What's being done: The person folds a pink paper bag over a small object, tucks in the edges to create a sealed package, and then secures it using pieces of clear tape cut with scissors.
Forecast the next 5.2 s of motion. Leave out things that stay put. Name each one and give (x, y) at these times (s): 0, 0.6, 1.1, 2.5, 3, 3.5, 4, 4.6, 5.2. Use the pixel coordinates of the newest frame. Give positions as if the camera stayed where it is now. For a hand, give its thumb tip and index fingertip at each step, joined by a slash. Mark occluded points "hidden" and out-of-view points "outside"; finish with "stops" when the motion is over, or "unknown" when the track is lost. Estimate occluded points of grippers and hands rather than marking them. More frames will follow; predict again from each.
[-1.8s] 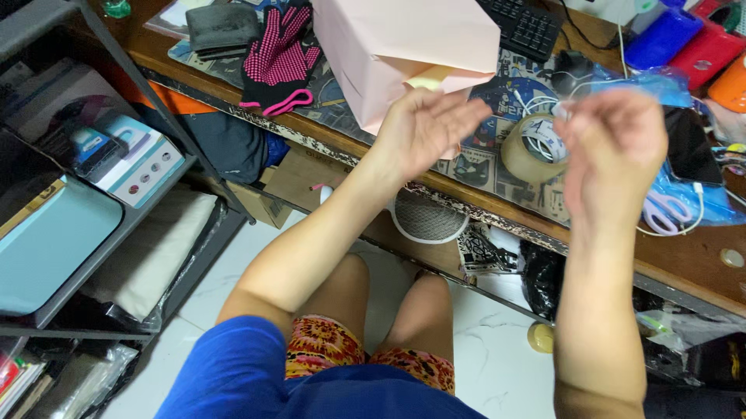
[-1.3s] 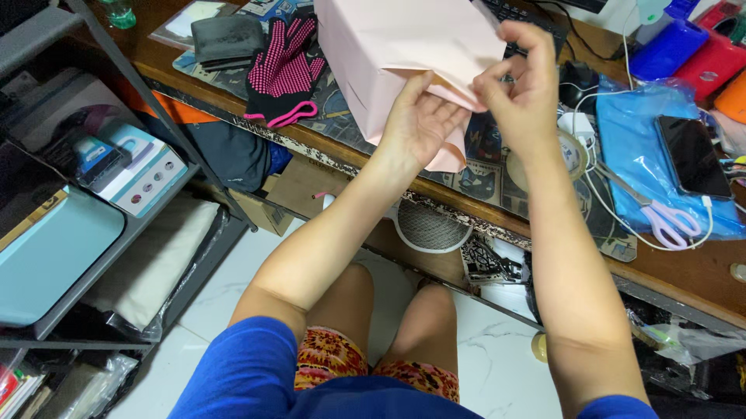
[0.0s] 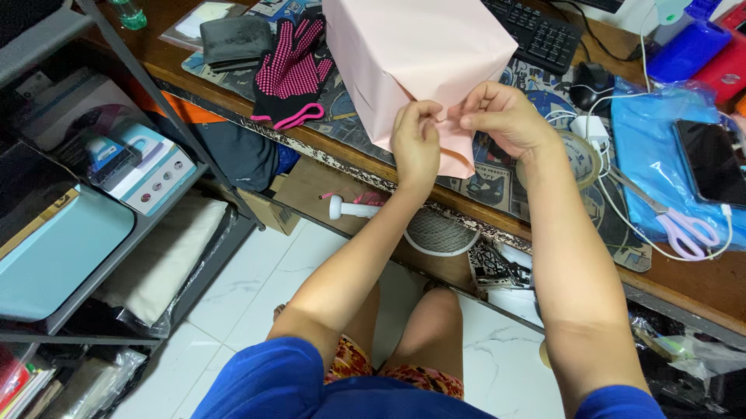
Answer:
box wrapped in pink paper: (415, 68) (420, 66) (421, 58) (430, 60) (426, 55) stops
piece of clear tape: (455, 119) (464, 124) (545, 79) (514, 108) (477, 118) (467, 120) (461, 118) (455, 117) (452, 117)
left hand: (429, 124)/(432, 108) (410, 132)/(439, 104) (444, 119)/(453, 102) (424, 126)/(429, 110) (436, 126)/(443, 102) (423, 132)/(431, 113) (413, 128)/(423, 109) (420, 127)/(436, 107) (416, 130)/(424, 110)
right hand: (466, 120)/(471, 108) (476, 132)/(479, 121) (563, 70)/(578, 55) (524, 108)/(533, 99) (480, 109)/(487, 103) (472, 119)/(476, 111) (466, 117)/(469, 110) (457, 116)/(462, 108) (454, 114)/(459, 111)

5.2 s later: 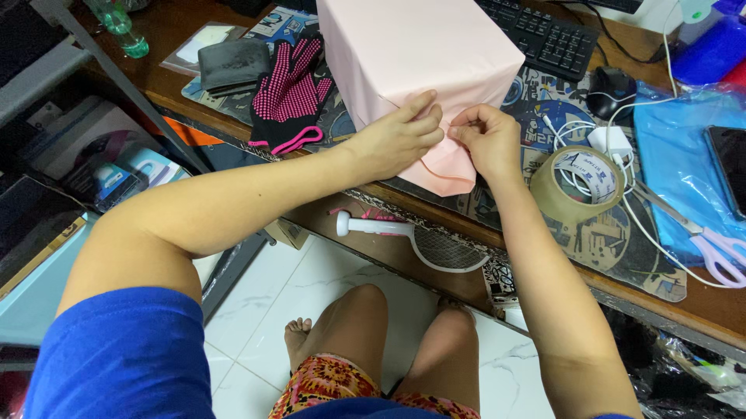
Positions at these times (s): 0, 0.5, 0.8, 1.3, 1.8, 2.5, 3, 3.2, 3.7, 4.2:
box wrapped in pink paper: (418, 70) (418, 68) (417, 67) (418, 70) (419, 71) (418, 73) (416, 79) (412, 81) (406, 91) (408, 88)
left hand: (409, 150)/(417, 128) (408, 152)/(414, 128) (407, 151)/(409, 130) (408, 153)/(409, 132) (403, 147)/(420, 124) (397, 146)/(421, 120) (405, 149)/(413, 136) (421, 162)/(444, 140) (436, 226)/(439, 186) (441, 238)/(453, 198)
right hand: (451, 129)/(455, 125) (451, 128)/(468, 113) (450, 129)/(492, 112) (449, 130)/(523, 70) (468, 123)/(505, 78) (459, 128)/(503, 75) (494, 155)/(504, 123) (446, 190)/(484, 166) (455, 202)/(458, 183) (497, 171)/(469, 138)

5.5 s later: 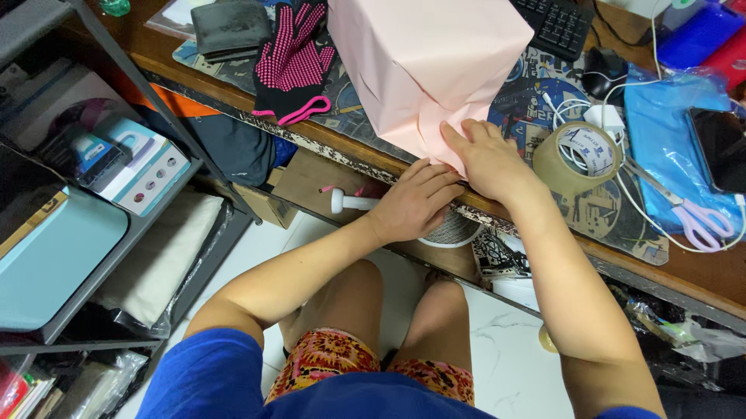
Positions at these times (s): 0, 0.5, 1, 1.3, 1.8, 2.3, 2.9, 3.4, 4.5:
left hand: (445, 209)/(461, 188) (440, 211)/(463, 193) (452, 186)/(458, 168) (453, 171)/(457, 166) (442, 161)/(444, 155) (439, 153)/(456, 137) (450, 148)/(468, 128) (407, 140)/(406, 113) (468, 203)/(446, 162)
right hand: (473, 164)/(445, 128) (493, 158)/(459, 134) (471, 160)/(459, 127) (470, 156)/(461, 124) (476, 155)/(465, 125) (490, 172)/(473, 138) (489, 147)/(472, 128) (438, 169)/(453, 131) (473, 157)/(465, 144)

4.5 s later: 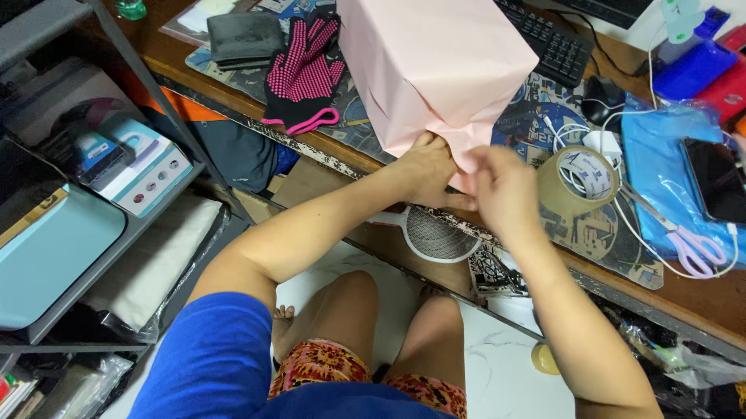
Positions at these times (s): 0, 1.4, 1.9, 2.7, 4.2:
left hand: (471, 215)/(451, 173) (467, 186)/(468, 137) (457, 181)/(469, 145) (463, 192)/(476, 155) (445, 219)/(487, 180)
right hand: (479, 170)/(472, 157) (498, 153)/(475, 124) (498, 158)/(473, 131) (502, 170)/(471, 134) (497, 174)/(465, 140)

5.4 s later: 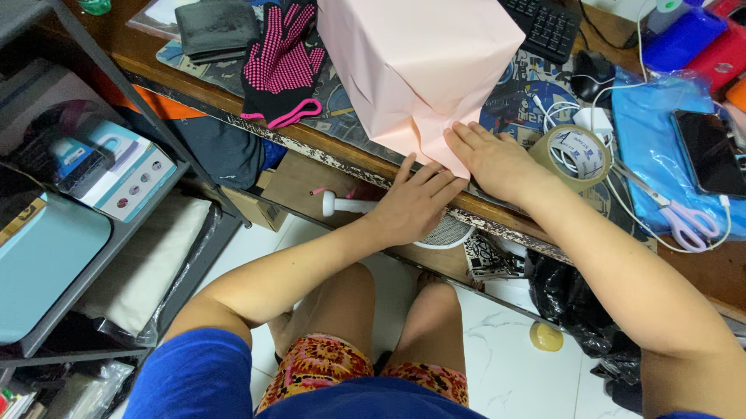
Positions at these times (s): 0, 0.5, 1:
right hand: (471, 162)/(452, 131) (454, 139)/(440, 126) (454, 148)/(443, 122)

